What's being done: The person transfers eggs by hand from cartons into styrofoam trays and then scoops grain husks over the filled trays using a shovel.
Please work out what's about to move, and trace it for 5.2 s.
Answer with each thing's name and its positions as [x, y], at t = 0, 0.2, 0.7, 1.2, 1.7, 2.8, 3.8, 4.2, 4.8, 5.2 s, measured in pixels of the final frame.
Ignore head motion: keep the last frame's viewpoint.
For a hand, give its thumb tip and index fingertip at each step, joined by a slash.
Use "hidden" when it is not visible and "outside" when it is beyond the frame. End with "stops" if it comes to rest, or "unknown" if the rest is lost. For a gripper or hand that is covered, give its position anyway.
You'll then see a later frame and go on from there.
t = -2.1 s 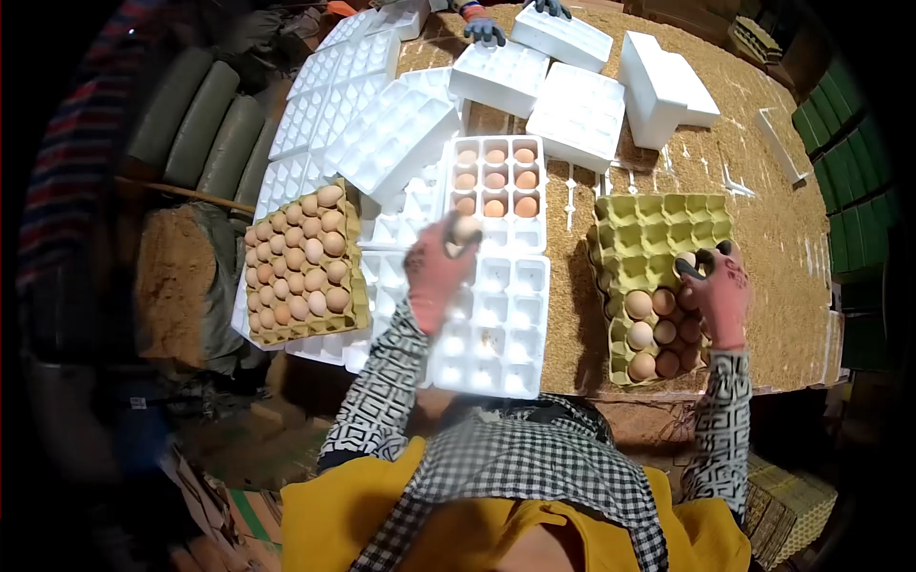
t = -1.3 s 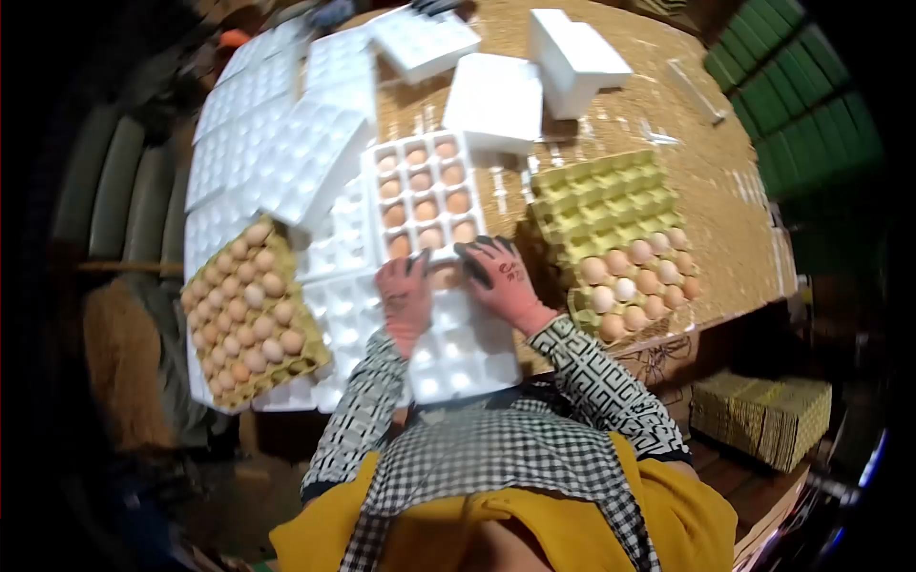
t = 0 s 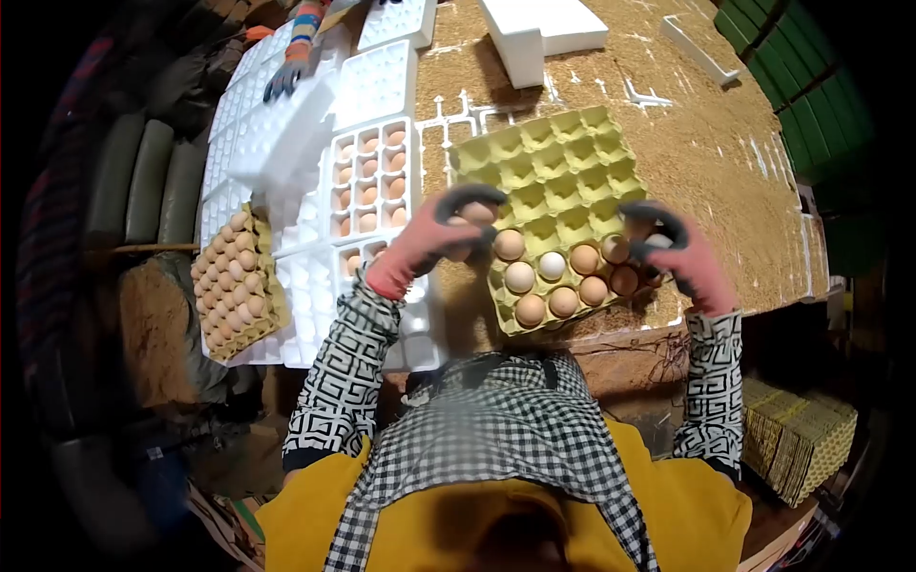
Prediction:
cream egg: [520, 276] [520, 276] [520, 276] [520, 276] hidden [467, 292] hidden hidden hidden hidden
brown egg: [530, 310] [530, 310] [530, 310] [530, 310] [530, 310] [530, 310] [530, 310] [530, 310] [532, 309] [451, 299]
left hand: [492, 231]/[502, 194] [494, 252]/[496, 223] [367, 307]/[352, 280] [350, 326]/[343, 304] [521, 297]/[522, 251] [445, 276]/[477, 270] [353, 375]/[341, 348] [357, 371]/[353, 353] [517, 341]/[515, 300] [544, 331]/[557, 294]
right hand: [640, 257]/[627, 211] [601, 265]/[586, 245] [406, 320]/[405, 283] [391, 337]/[371, 310] [601, 251]/[626, 235] [585, 303]/[560, 279] [337, 348]/[328, 321] [345, 336]/[333, 304] [681, 311]/[692, 274] [659, 288]/[662, 255]

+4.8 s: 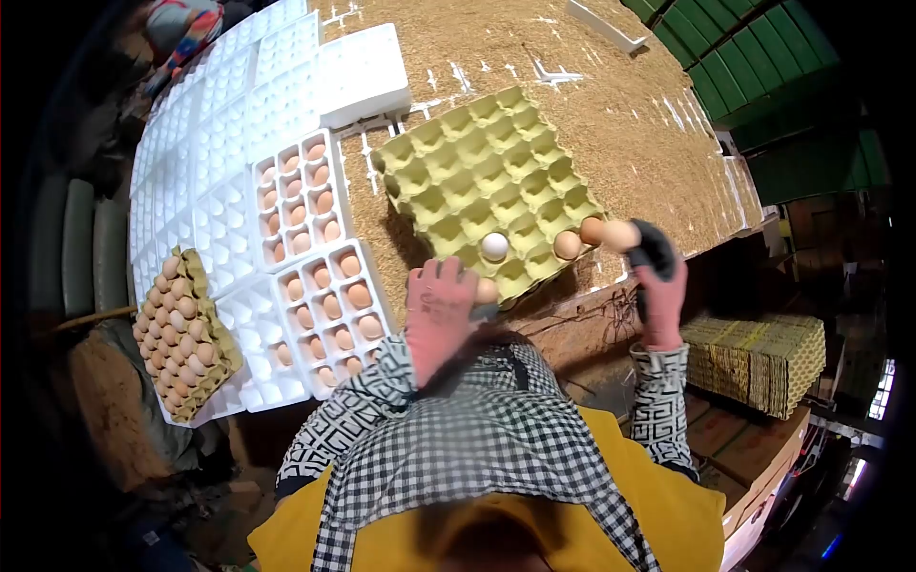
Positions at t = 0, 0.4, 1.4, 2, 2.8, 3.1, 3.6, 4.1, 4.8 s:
green cardboard egg carton: [491, 190] [491, 190] [491, 190] [491, 190] [491, 190] [493, 186] [531, 106] [518, 76] [518, 76]
green cardboard egg carton: hidden hidden hidden hidden hidden hidden [497, 215] [495, 214] [465, 245]
brown egg: [485, 292] [403, 300] [242, 316] hidden hidden hidden hidden hidden hidden
brown egg: [567, 245] [567, 245] [545, 203] hidden hidden hidden hidden hidden hidden
left hand: [478, 327]/[468, 286] [503, 310]/[508, 271] [252, 329]/[227, 308] [283, 358]/[263, 333] [410, 314]/[398, 270] [499, 273]/[482, 237] [434, 297]/[422, 271] [472, 263]/[459, 246] [424, 290]/[404, 278]
right hand: [632, 260]/[635, 225] [603, 246]/[600, 215] [527, 234]/[529, 183] [222, 284]/[220, 269] [557, 245]/[541, 201] [533, 304]/[520, 251] [603, 143]/[600, 113] [560, 178]/[565, 163] [545, 218]/[550, 204]

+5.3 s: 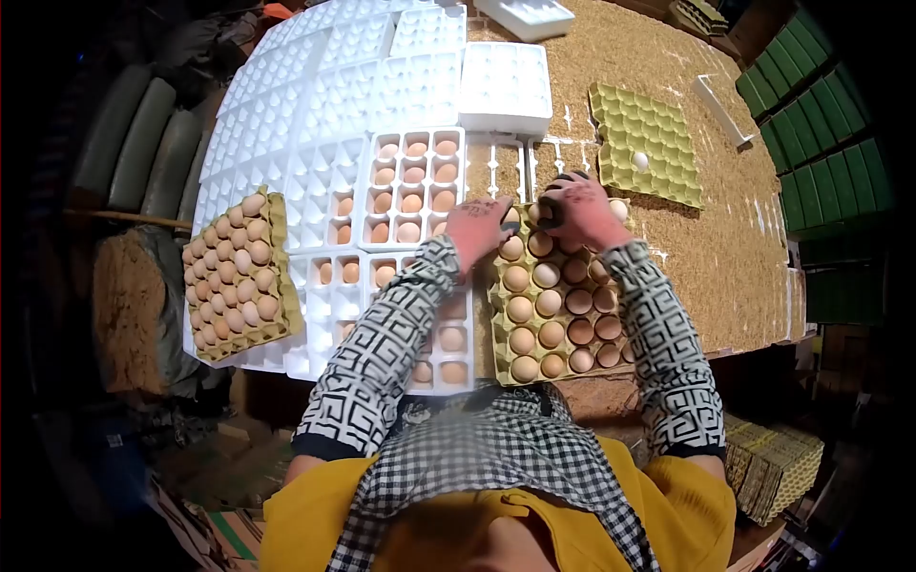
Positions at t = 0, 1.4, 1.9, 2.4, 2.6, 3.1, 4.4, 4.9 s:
left hand: [511, 230]/[504, 200] [377, 215]/[360, 196] [298, 135]/[291, 129] [379, 143]/[374, 124] [545, 239]/[550, 206] [606, 229]/[597, 207] [306, 237]/[312, 216] [294, 200]/[298, 195]
right hand: [546, 226]/[549, 203] [523, 227]/[532, 206] [331, 158]/[331, 139] [599, 189]/[613, 190] [592, 210]/[596, 208] [630, 207]/[650, 210] [368, 231]/[372, 195] [313, 193]/[315, 187]

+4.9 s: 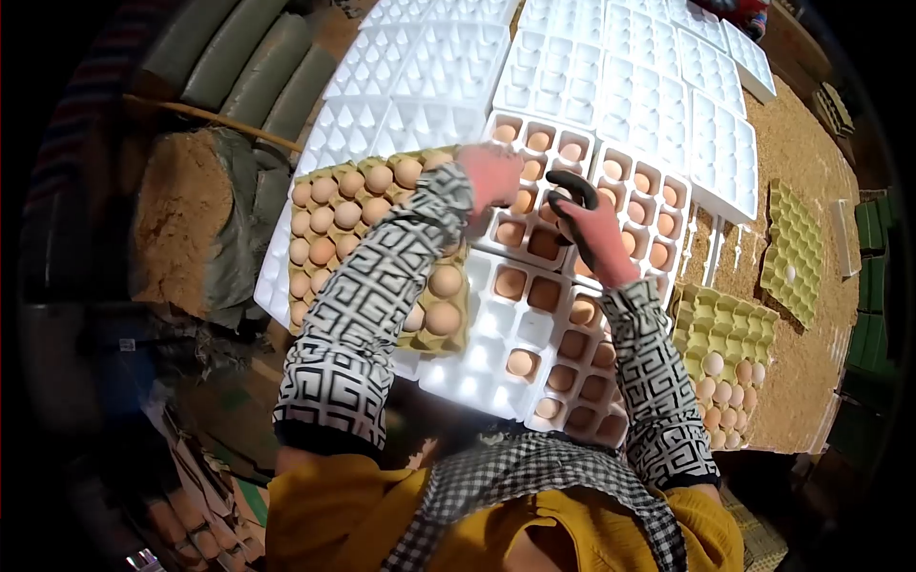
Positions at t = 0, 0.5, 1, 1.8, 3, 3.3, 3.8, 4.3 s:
white egg: [759, 373] [759, 373] [758, 374] [769, 367] [513, 383] hidden hidden hidden
cream egg: [713, 363] [713, 363] [713, 363] [725, 390] [389, 401] [315, 372] [373, 355] hidden
left hand: [505, 186]/[503, 178] [462, 379]/[460, 351] [625, 403]/[640, 376] [726, 401]/[725, 382] [382, 395]/[389, 368] [318, 374]/[309, 361] [379, 375]/[354, 356] [423, 398]/[410, 384]
right hand: [556, 201]/[547, 186] [516, 334]/[519, 289] [758, 371]/[775, 358] [775, 385]/[778, 371] [494, 428]/[482, 400] [403, 423]/[379, 412] [490, 403]/[483, 385] [696, 434]/[697, 413]

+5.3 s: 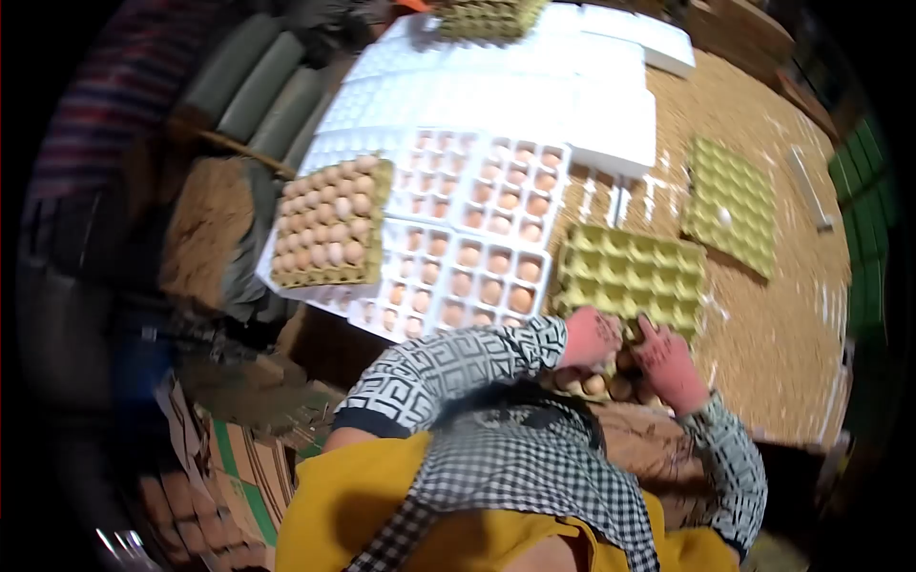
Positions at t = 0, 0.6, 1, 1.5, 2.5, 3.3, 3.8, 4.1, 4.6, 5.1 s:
left hand: [595, 367]/[596, 352] [339, 133]/[337, 129] [348, 125]/[351, 117] [323, 136]/[334, 129] [289, 137]/[302, 131] [298, 208]/[303, 189] [372, 124]/[374, 112] [382, 103]/[385, 90] [320, 199]/[331, 176] [324, 204]/[334, 188]
right hand: [639, 360]/[640, 354] [425, 160]/[434, 158] [361, 126]/[373, 122] [371, 130]/[371, 126] [313, 147]/[332, 142] [344, 181]/[348, 176] [382, 98]/[395, 91] [393, 118]/[389, 99] [348, 182]/[357, 164] [353, 203]/[359, 169]

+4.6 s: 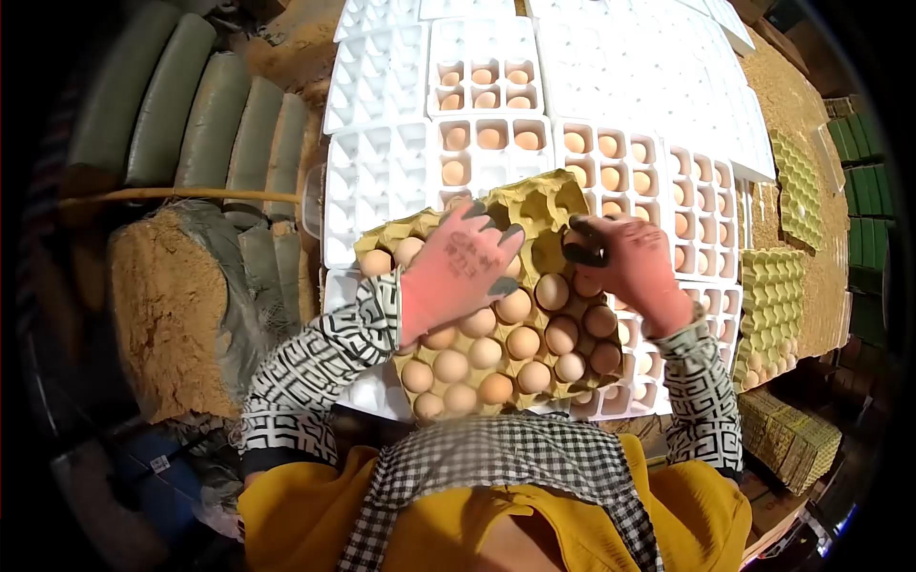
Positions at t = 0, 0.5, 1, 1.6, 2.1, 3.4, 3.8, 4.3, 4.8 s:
left hand: [504, 288]/[514, 239] [552, 308]/[544, 267] [463, 342]/[458, 308] [350, 102]/[338, 89] [325, 105]/[321, 87] [280, 253]/[285, 228] [330, 145]/[314, 129] [340, 162]/[331, 142] [350, 357]/[313, 322]
right hand: [575, 254]/[575, 215] [622, 301]/[621, 241] [537, 319]/[519, 292] [365, 80]/[383, 76] [447, 65]/[436, 39] [391, 315]/[379, 291] [392, 311]/[364, 275] [377, 159]/[362, 146] [499, 229]/[473, 194]

